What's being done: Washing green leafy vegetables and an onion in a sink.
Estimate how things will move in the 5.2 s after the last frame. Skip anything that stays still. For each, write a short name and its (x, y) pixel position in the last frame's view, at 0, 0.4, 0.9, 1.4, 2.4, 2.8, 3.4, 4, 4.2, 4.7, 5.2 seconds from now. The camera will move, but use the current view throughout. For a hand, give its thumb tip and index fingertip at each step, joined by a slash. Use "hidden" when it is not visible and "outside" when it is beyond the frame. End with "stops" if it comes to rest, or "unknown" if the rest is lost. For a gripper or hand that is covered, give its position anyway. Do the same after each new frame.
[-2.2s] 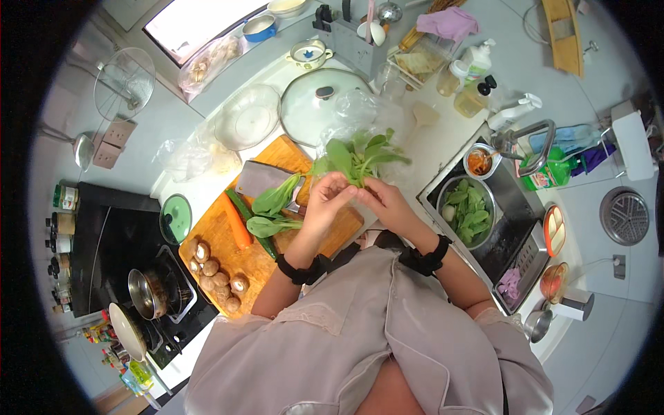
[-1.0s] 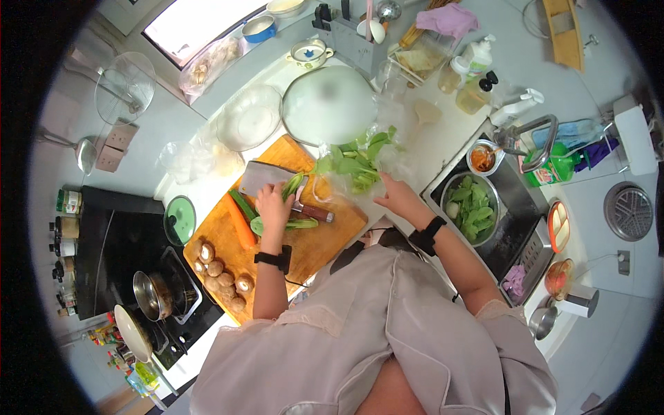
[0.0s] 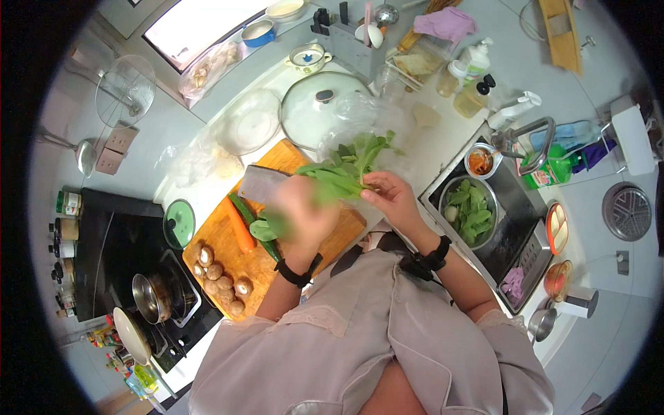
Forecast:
bok choy stalk: (330, 182) (314, 182) (298, 184) (285, 183) (319, 207) (329, 214) (346, 225) (423, 224) (464, 213) hidden hidden
bok choy stalk: (267, 227) (267, 227) (267, 227) (267, 227) (267, 227) (267, 227) (267, 227) (267, 227) (267, 228) (308, 219) (320, 206)
left hand: (329, 195)/(319, 188) (356, 194)/(358, 183) (319, 174)/(330, 170) (313, 169)/(325, 169) (355, 216)/(359, 208) (360, 232)/(358, 229) (349, 197)/(359, 210) (379, 227)/(383, 204) (323, 232)/(325, 219) (314, 223)/(321, 213) (353, 230)/(357, 221)
right hand: (365, 194)/(364, 180) (365, 189)/(368, 177) (377, 159)/(375, 156) (355, 185)/(352, 179) (370, 213)/(377, 222) (369, 236)/(375, 237) (382, 189)/(386, 160) (423, 219)/(425, 207) (465, 217)/(472, 197) (386, 215)/(385, 209) (366, 229)/(364, 246)

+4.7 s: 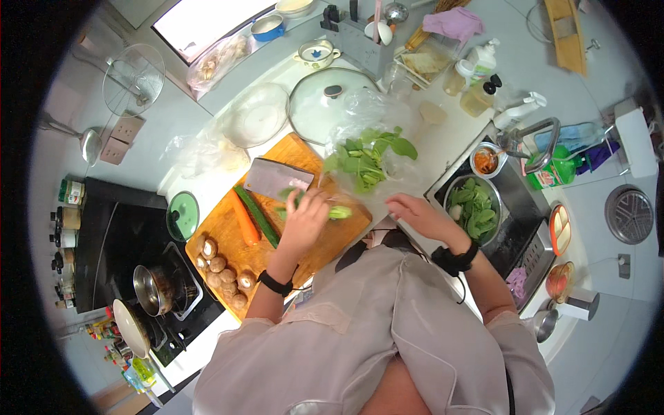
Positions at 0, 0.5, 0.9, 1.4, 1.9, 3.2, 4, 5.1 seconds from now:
bok choy stalk: (316, 210) (331, 195) (339, 225) (353, 191) (364, 197) (400, 196) hidden hidden
left hand: (322, 216)/(328, 206) (361, 223)/(366, 214) (355, 201)/(352, 208) (335, 157)/(345, 155) (346, 166)/(361, 160) (391, 178)/(390, 170) (336, 158)/(331, 155) (458, 172)/(468, 159)
right hand: (394, 209)/(393, 204) (374, 223)/(372, 240) (376, 218)/(376, 207) (370, 178)/(370, 158) (371, 185)/(367, 169) (396, 198)/(402, 173) (398, 161)/(402, 142) (578, 202)/(576, 192)

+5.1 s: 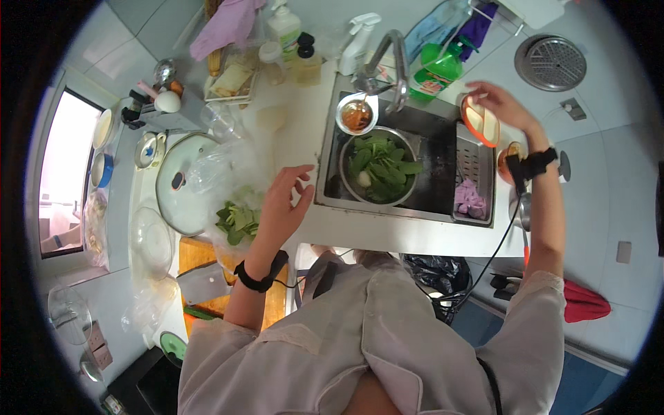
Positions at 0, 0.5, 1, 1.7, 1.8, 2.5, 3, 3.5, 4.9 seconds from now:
bunch of loose green leaves: (382, 166) (382, 166) (382, 166) (383, 168) (376, 174) (391, 157) (382, 163) (376, 164) (369, 173)
chrome faucet lever: (365, 83) (365, 83) (363, 85) (385, 94) stops
left hand: (309, 186)/(309, 167) (368, 169)/(365, 160) (354, 168)/(344, 160) (377, 199)/(374, 181) (373, 199)/(368, 186) (366, 155)/(369, 161) (352, 158)/(351, 163) (345, 174)/(342, 171) (363, 176)/(363, 180)
right hand: (479, 101)/(470, 90) (407, 138)/(400, 132) (375, 100)/(376, 96) (389, 173)/(388, 157) (382, 189)/(379, 173) (362, 150)/(356, 159) (395, 160)/(400, 157) (377, 177)/(375, 174) (372, 188)/(371, 176)

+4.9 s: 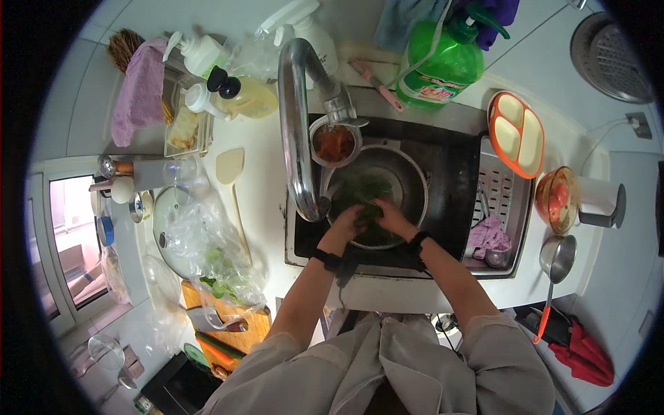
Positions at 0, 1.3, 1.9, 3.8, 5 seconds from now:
left hand: (360, 205)/(363, 205) (371, 214)/(371, 196) (366, 228)/(362, 217) (365, 203)/(356, 207) (354, 213)/(363, 215)
right hand: (374, 216)/(375, 198) (393, 234)/(387, 223) (381, 205)/(381, 191) (370, 219)/(370, 205) (381, 199)/(385, 192)

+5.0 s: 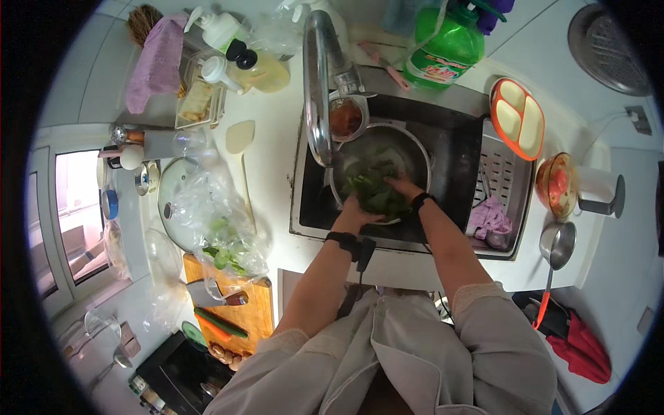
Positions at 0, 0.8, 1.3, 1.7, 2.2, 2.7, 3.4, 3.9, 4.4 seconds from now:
bunch of loose green leaves: (375, 187) (373, 183) (373, 183) (375, 179) (369, 187) (371, 191) (366, 191) (391, 170) (370, 174)
left hand: (357, 188)/(367, 192) (331, 176)/(322, 159) (350, 162)/(343, 147) (366, 190)/(361, 174) (373, 207)/(371, 187) (367, 212)/(365, 193) (366, 224)/(363, 217) (381, 184)/(374, 171) (372, 187)/(366, 185)
right hand: (384, 179)/(388, 172) (385, 111)/(380, 89) (376, 88)/(381, 86) (382, 161)/(383, 148) (383, 211)/(378, 197) (383, 200)/(385, 183) (383, 228)/(379, 199) (395, 186)/(398, 173) (366, 211)/(364, 190)

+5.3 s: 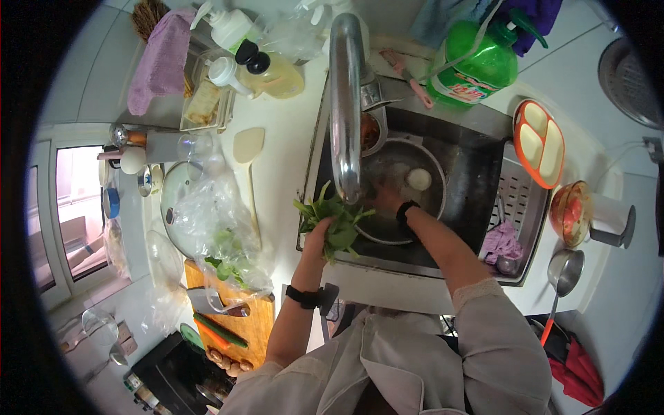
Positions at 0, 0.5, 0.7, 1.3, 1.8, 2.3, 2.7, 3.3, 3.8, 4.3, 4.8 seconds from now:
bunch of loose green leaves: (332, 219) (329, 218) (328, 217) (333, 220) (333, 222) (355, 213) (352, 207) (339, 208) (322, 210) (323, 215) (329, 219)
left hand: (329, 217)/(335, 213) (328, 212)/(335, 209) (329, 210)/(335, 208) (330, 218)/(336, 214) (335, 220)/(341, 216) (351, 208)/(355, 204) (359, 202)/(372, 202) (351, 205)/(353, 200) (330, 211)/(334, 206) (330, 217)/(332, 211) (339, 216)/(339, 211)
right hand: (366, 203)/(374, 177) (365, 225)/(365, 206) (394, 208)/(392, 199) (368, 219)/(372, 207) (390, 181)/(389, 171) (370, 200)/(376, 189) (368, 228)/(360, 209) (409, 190)/(402, 169) (374, 208)/(374, 199) (379, 184)/(381, 169) (390, 183)/(395, 173)

